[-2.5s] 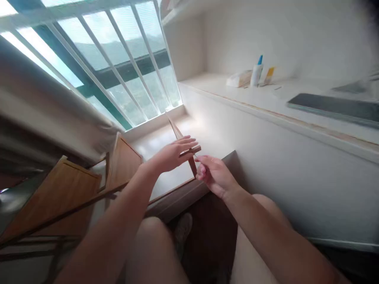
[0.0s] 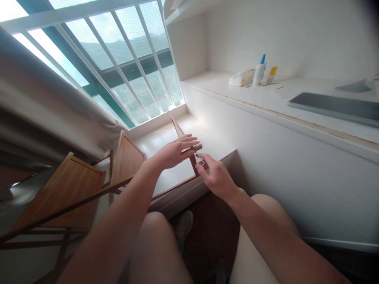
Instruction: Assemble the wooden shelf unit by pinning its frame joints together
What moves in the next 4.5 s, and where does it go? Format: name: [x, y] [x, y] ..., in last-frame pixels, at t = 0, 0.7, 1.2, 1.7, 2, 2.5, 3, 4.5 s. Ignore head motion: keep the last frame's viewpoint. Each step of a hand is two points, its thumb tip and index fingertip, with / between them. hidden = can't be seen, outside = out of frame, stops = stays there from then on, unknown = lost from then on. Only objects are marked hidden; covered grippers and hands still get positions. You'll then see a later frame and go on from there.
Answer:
right hand: [198, 165]/[195, 157] [199, 166]/[198, 157] [199, 167]/[198, 158] [197, 166]/[199, 160] [199, 162]/[198, 161] [198, 163]/[199, 160] [199, 162]/[206, 169] [202, 162]/[208, 172]

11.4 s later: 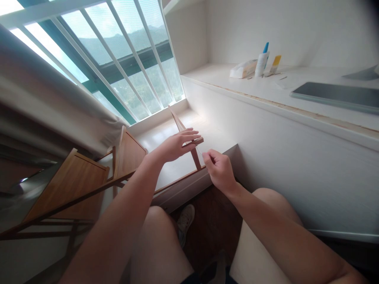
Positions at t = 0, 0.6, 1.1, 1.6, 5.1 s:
right hand: [204, 154]/[211, 167] [202, 156]/[210, 164] [203, 152]/[210, 159] [205, 148]/[212, 162] [200, 156]/[209, 164]

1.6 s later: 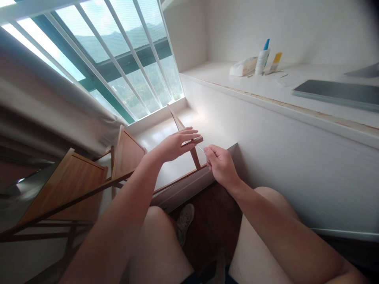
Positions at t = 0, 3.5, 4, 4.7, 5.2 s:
right hand: [205, 148]/[212, 162] [199, 156]/[208, 164] stops

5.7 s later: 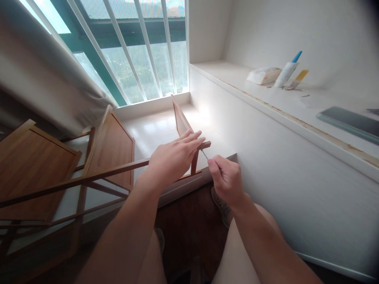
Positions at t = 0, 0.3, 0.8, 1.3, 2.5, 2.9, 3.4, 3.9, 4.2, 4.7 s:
right hand: [210, 163]/[220, 177] [211, 163]/[220, 178] [213, 165]/[225, 180] [213, 162]/[222, 177] [212, 161]/[215, 179] [215, 163]/[221, 181] [209, 163]/[222, 178] [203, 167]/[214, 178] [206, 167]/[219, 179] [207, 165]/[220, 177]

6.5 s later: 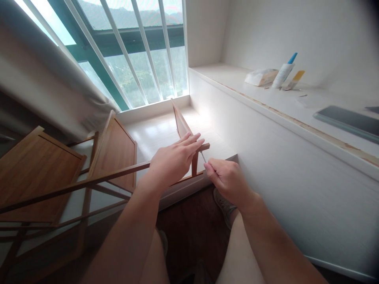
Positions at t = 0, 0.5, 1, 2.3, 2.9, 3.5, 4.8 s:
right hand: [206, 166]/[218, 177] [209, 162]/[215, 178] [211, 160]/[214, 179] [209, 162]/[214, 180] stops

